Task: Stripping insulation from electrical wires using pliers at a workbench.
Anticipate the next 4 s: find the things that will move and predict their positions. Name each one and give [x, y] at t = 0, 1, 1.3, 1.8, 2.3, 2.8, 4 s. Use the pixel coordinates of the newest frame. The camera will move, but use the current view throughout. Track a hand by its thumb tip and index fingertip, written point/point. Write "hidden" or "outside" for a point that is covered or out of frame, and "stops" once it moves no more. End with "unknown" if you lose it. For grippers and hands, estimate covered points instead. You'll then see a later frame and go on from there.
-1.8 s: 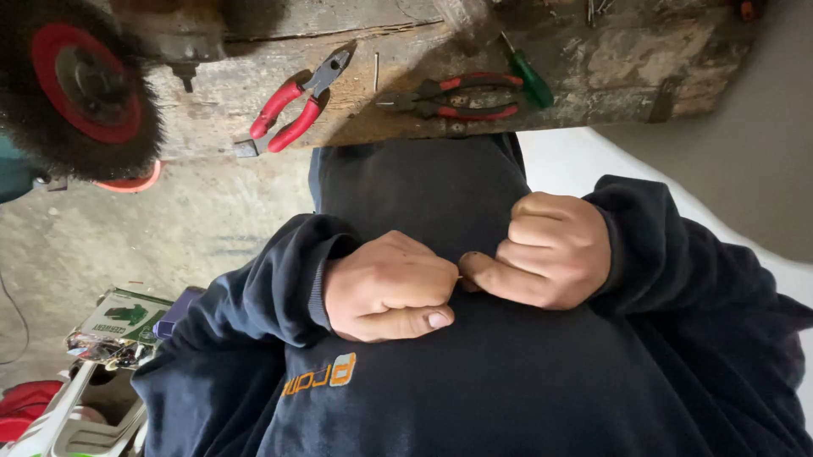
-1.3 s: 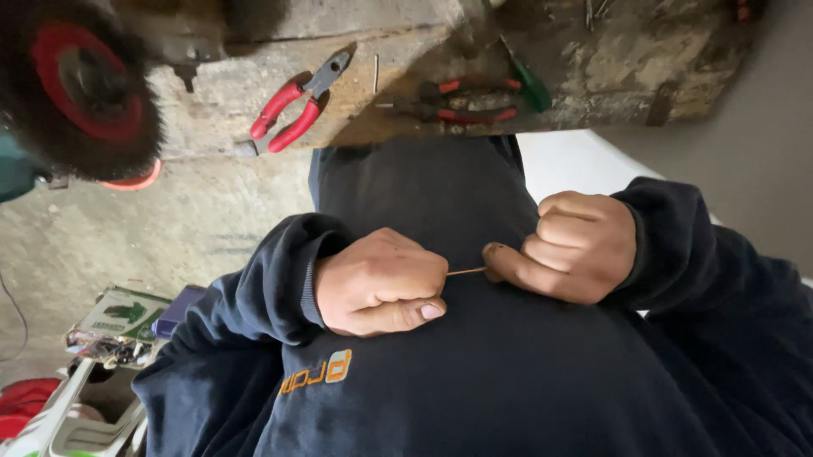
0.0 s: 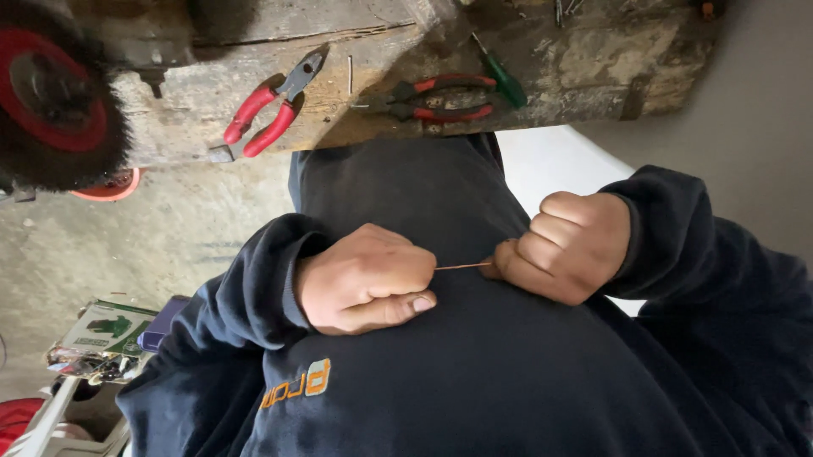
bare copper wire: [460, 267] [445, 184] [379, 184] [456, 267] [451, 278] [369, 216] [323, 254]
left hand: [428, 313]/[391, 294] [433, 205]/[452, 168] [410, 232]/[430, 249] [429, 311]/[404, 299] [433, 322]/[398, 305] [293, 246]/[303, 261] [302, 256]/[333, 271]
right hand: [486, 258]/[517, 236] [454, 193]/[466, 181] [459, 210]/[455, 198] [457, 282]/[472, 267] [485, 281]/[519, 260] [468, 138]/[471, 127] [368, 237]/[351, 243]

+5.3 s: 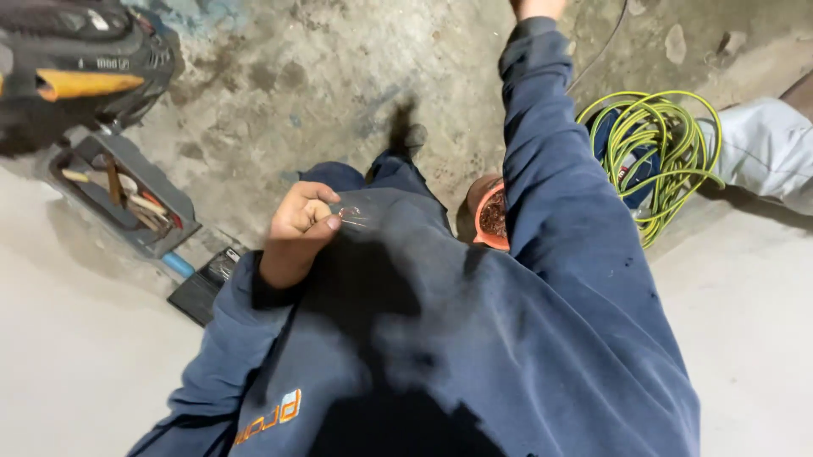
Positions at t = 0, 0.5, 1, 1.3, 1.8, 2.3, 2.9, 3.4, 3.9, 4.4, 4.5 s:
bare copper wire: [348, 218] [457, 80] [640, 276] [659, 338] [679, 350] [679, 383] hidden hidden hidden hidden hidden
left hand: [328, 219]/[324, 197] [447, 92]/[450, 77] [626, 271]/[630, 263] [695, 352]/[703, 367] [670, 351]/[680, 335] [691, 382]/[674, 356] outside [812, 57]/outside [763, 128]/[776, 116] [665, 227]/[673, 219] [652, 259]/[661, 252]

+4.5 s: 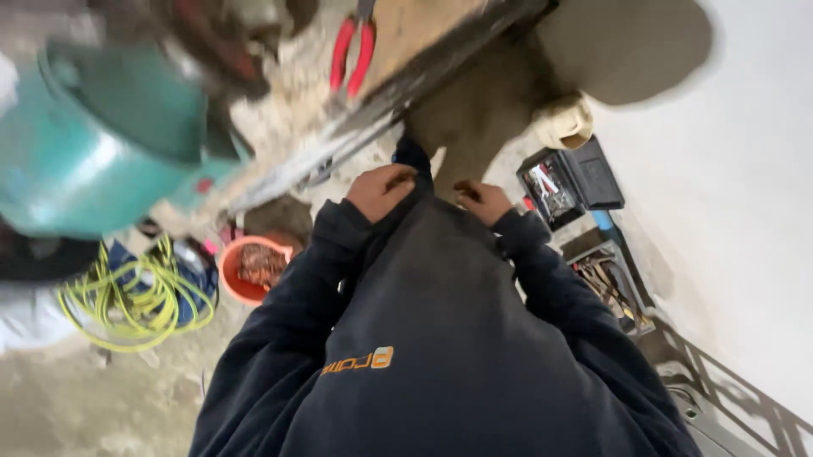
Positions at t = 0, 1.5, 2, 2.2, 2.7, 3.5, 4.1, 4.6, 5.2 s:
black and red cutting pliers: hidden [374, 98] [374, 98] [374, 98] [374, 98] [393, 91] [404, 87] [448, 100] [418, 117]
left hand: [411, 186]/[412, 173] [343, 164]/[334, 143] [362, 143]/[359, 138] [356, 146]/[356, 140] [362, 153]/[358, 143] [378, 143]/[375, 132] [366, 138]/[374, 137] [361, 144]/[378, 140] [371, 146]/[387, 147]
right hand: [459, 198]/[457, 187] [342, 59]/[350, 58] [385, 126]/[374, 112] [396, 131]/[385, 119] [389, 122]/[376, 102] [380, 100]/[399, 103] [417, 117]/[395, 70] [456, 122]/[429, 96] [437, 132]/[387, 108]

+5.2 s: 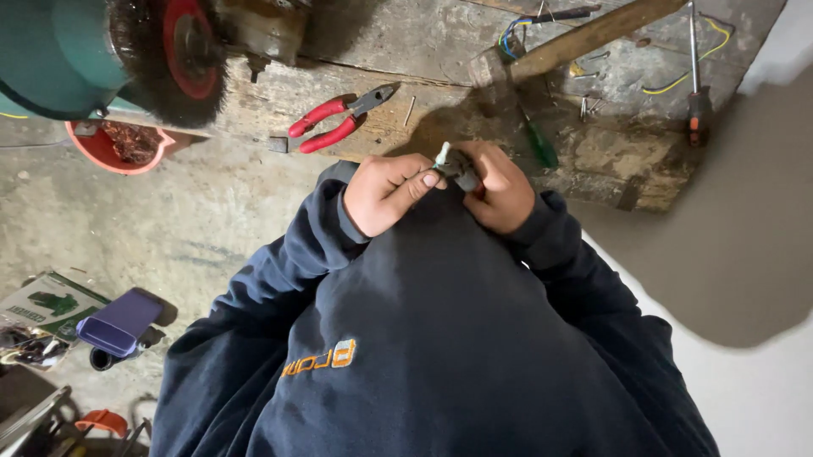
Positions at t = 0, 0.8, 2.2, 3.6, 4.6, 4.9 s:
black and red cutting pliers: [466, 174] [456, 185] [507, 180] [502, 177] [580, 178] [504, 170]
green and yellow insulated wire: [436, 168] [438, 173] hidden [452, 161] [506, 142] [509, 145]
right hand: [468, 195]/[453, 149] [461, 189]/[456, 166] [513, 201]/[491, 176] [476, 162]/[488, 154] [545, 192]/[555, 154] [499, 185]/[493, 132]

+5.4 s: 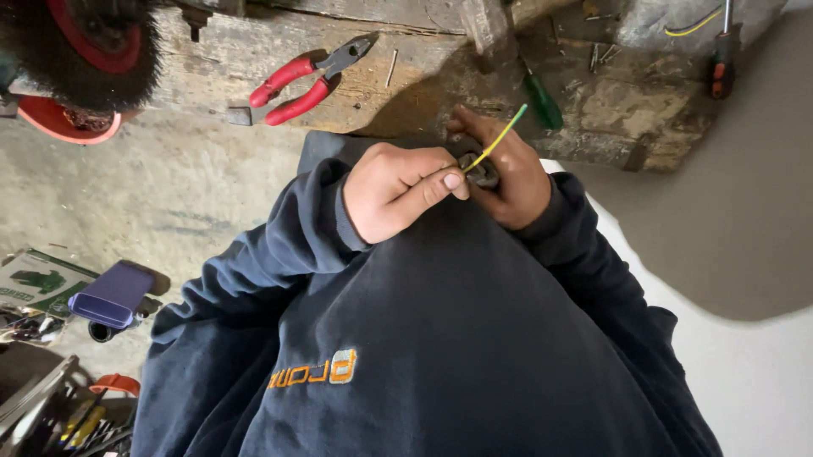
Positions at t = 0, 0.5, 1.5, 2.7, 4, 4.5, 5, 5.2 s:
black and red cutting pliers: [479, 169] [474, 166] [475, 134] [479, 147] [478, 167] [482, 153] [481, 144] [479, 142]
green and yellow insulated wire: [484, 155] [488, 155] [488, 176] [493, 181] [496, 195] stops
left hand: [454, 181]/[458, 193] [458, 178]/[459, 192] [446, 182]/[452, 188] [455, 190]/[460, 195] [461, 216]/[459, 204] [460, 214]/[459, 204] [455, 202]/[458, 200] [453, 198]/[456, 199]
right hand: [455, 179]/[462, 110] [448, 170]/[451, 109] [447, 117]/[470, 82] [448, 132]/[463, 113] [455, 152]/[463, 134] [452, 136]/[473, 109] [452, 132]/[476, 92] [447, 135]/[473, 88]

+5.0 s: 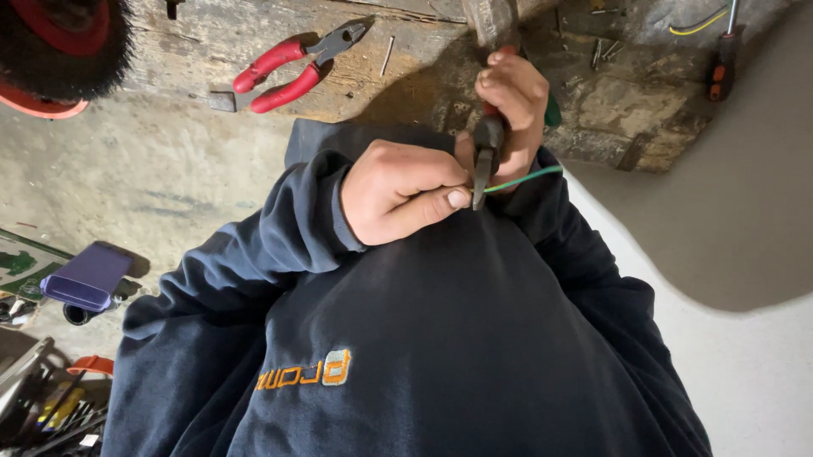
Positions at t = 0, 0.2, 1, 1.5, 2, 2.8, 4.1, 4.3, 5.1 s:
black and red cutting pliers: [488, 140] [486, 137] [480, 147] [478, 151] [477, 151] [483, 144] [470, 161] [507, 163] [532, 214]
green and yellow insulated wire: [500, 187] [501, 192] [500, 189] [498, 188] [496, 184] [497, 187] [496, 184] [522, 192] [536, 202]
left hand: [461, 202]/[463, 199] [459, 198]/[462, 198] [461, 204]/[462, 198] [460, 209]/[462, 199] [463, 208]/[456, 202] [460, 193]/[459, 197] [462, 211]/[452, 201] [453, 206]/[448, 192] [521, 315]/[526, 288]
right hand: [458, 125]/[486, 84] [453, 128]/[483, 79] [453, 132]/[469, 100] [458, 140]/[465, 99] [453, 137]/[464, 105] [451, 129]/[478, 93] [445, 160]/[452, 137] [457, 180]/[469, 152] [498, 240]/[493, 193]

